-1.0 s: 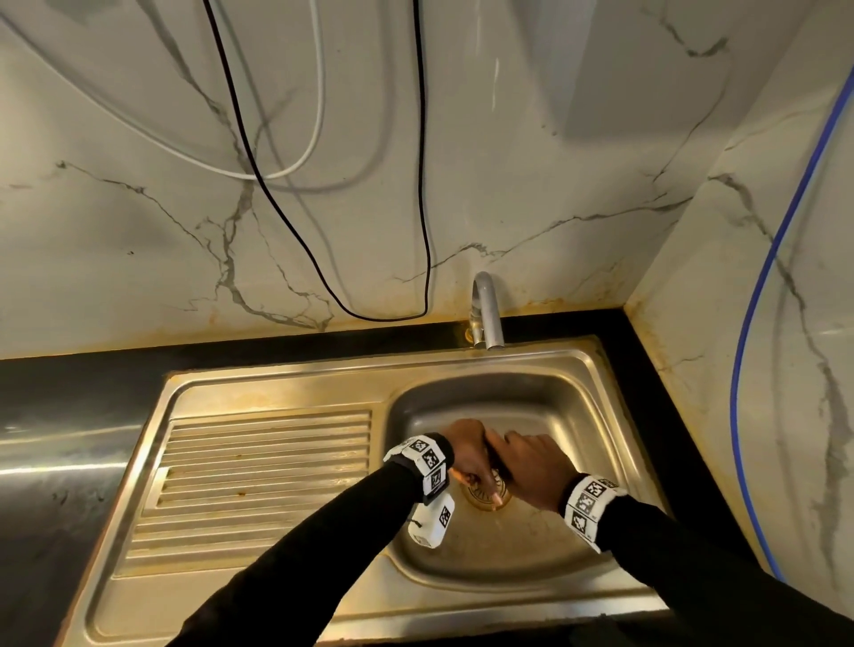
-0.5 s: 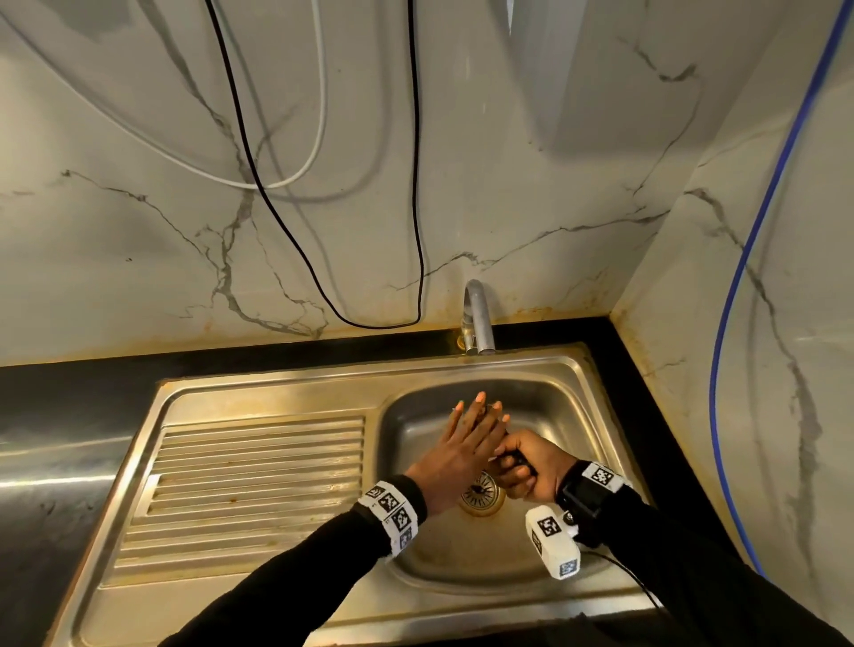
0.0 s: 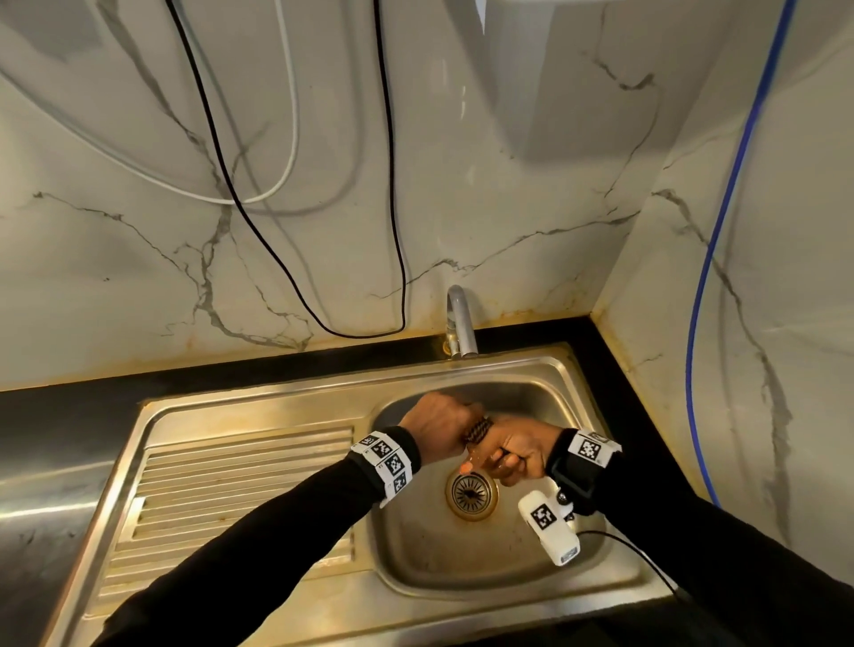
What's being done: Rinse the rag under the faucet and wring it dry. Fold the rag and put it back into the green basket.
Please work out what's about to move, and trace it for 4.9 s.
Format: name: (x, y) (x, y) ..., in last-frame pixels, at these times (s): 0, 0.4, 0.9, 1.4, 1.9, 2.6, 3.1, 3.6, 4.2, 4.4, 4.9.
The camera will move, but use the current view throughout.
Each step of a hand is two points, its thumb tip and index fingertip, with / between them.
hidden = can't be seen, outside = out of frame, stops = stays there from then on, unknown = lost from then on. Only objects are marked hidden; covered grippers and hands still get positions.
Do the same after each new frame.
brown and black checkered rag: (476, 431) (467, 434) (471, 415) (480, 333) (488, 372) (477, 459) (394, 502) outside outside outside outside
left hand: (470, 438)/(475, 420) (453, 445)/(450, 443) (471, 432)/(463, 434) (483, 360)/(477, 362) (501, 399)/(502, 393) (485, 483)/(473, 461) (384, 534)/(368, 490) outside outside outside outside
right hand: (465, 470)/(488, 452) (468, 457)/(466, 451) (473, 420)/(478, 419) (472, 336)/(492, 328) (483, 368)/(492, 356) (491, 470)/(484, 465) (396, 545)/(399, 488) outside outside outside outside

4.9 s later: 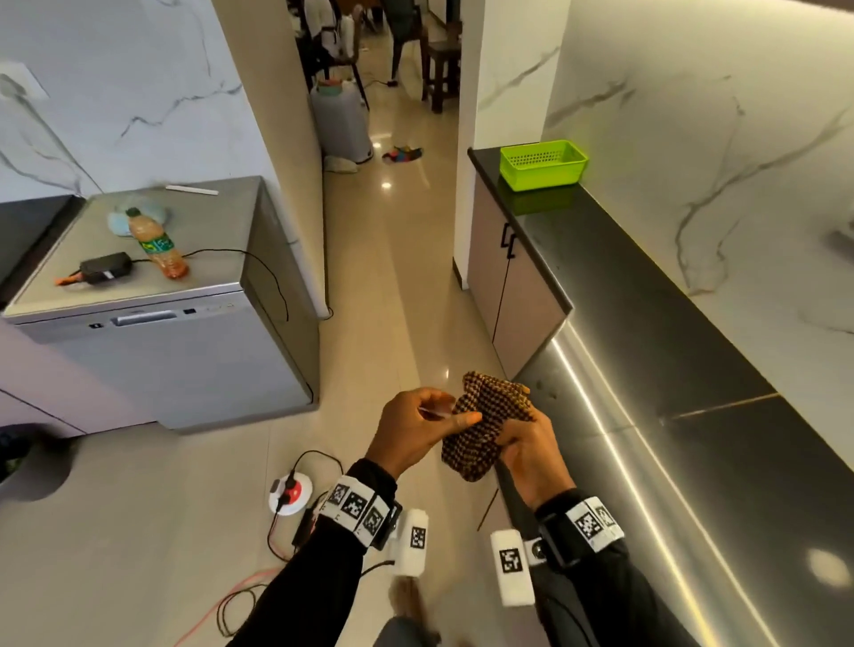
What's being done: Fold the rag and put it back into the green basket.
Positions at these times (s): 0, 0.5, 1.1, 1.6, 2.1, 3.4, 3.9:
brown and black checkered rag: (483, 422) (440, 255) (462, 152) (489, 117) (504, 117) (530, 165) (531, 167)
left hand: (475, 417)/(458, 405) (439, 229)/(430, 242) (454, 148)/(458, 147) (484, 101)/(486, 108) (506, 100)/(515, 84) (530, 155)/(534, 160) (523, 163)/(525, 168)
right hand: (502, 444)/(486, 395) (449, 245)/(455, 231) (478, 147)/(480, 151) (497, 113)/(516, 107) (521, 121)/(521, 117) (534, 166)/(538, 171) (533, 165)/(539, 172)

